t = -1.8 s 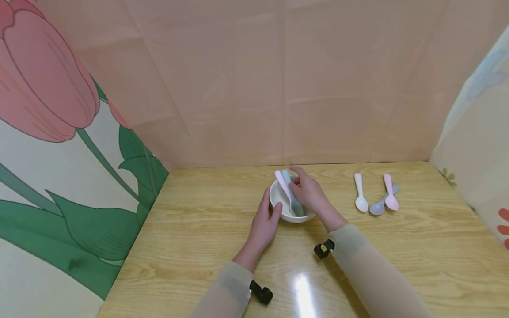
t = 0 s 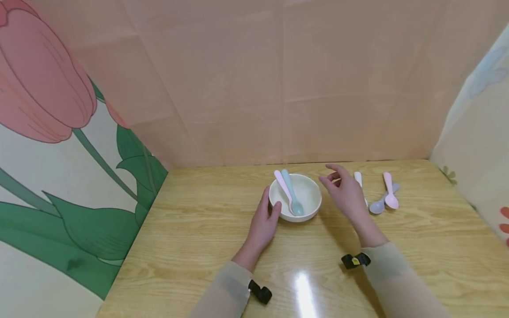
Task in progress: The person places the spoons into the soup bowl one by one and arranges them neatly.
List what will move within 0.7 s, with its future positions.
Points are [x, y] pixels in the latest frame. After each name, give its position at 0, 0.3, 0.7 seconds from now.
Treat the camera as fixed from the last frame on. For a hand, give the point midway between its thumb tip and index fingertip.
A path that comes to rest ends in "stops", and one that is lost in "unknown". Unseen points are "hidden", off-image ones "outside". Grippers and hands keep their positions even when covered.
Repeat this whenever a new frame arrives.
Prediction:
right hand: [334, 170] [348, 168] [364, 165]

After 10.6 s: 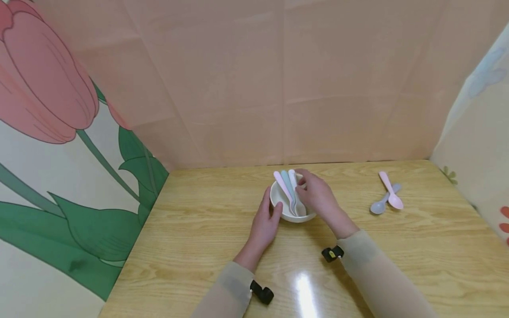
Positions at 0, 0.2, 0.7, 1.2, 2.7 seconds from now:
right hand: [306, 178] [308, 177] [316, 176] [323, 173] [370, 158]

